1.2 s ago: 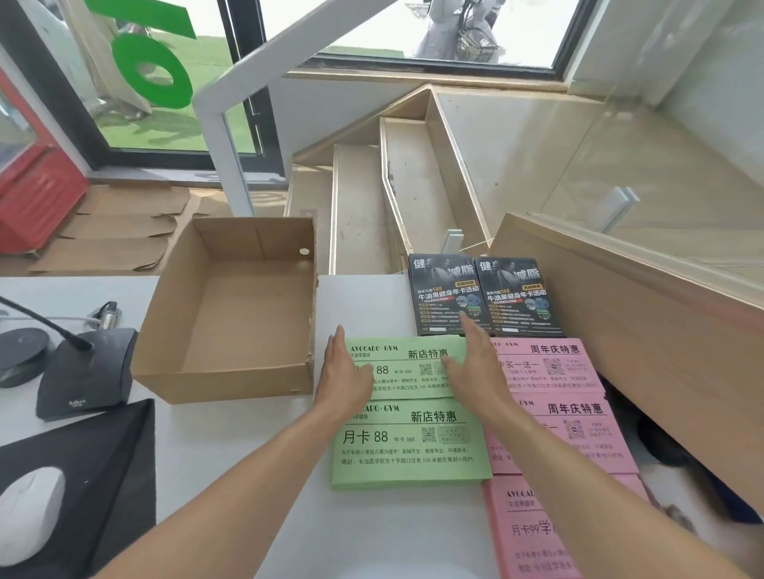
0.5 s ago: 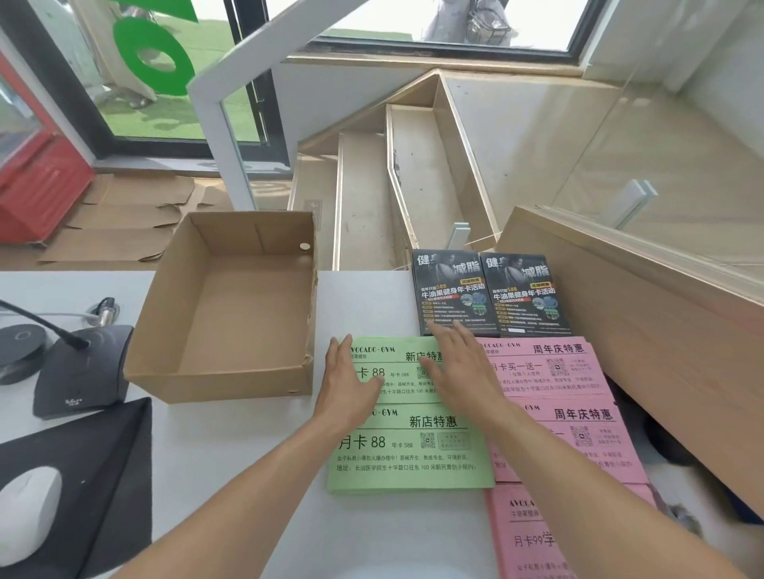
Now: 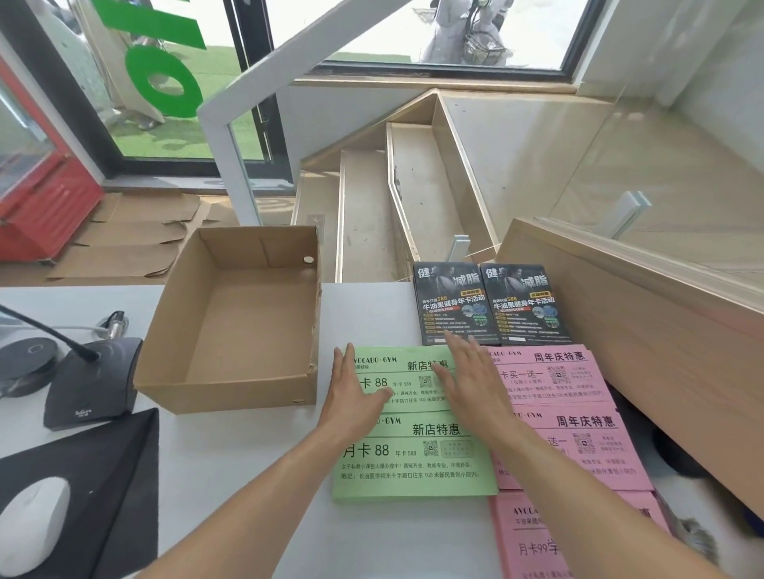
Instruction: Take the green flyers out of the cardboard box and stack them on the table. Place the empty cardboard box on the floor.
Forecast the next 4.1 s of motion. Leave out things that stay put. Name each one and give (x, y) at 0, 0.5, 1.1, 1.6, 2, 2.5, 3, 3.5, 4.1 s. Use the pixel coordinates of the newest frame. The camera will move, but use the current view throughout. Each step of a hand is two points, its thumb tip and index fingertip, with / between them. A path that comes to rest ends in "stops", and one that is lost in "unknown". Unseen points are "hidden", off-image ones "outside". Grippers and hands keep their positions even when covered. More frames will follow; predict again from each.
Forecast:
open brown cardboard box: (239, 318) (239, 318) (239, 318) outside hidden hidden hidden hidden hidden
left hand: (388, 386)/(347, 340) (340, 371)/(322, 322) (170, 400)/(107, 370) outside unknown
right hand: (436, 363)/(450, 331) (423, 353)/(429, 316) (314, 367)/(327, 304) outside unknown

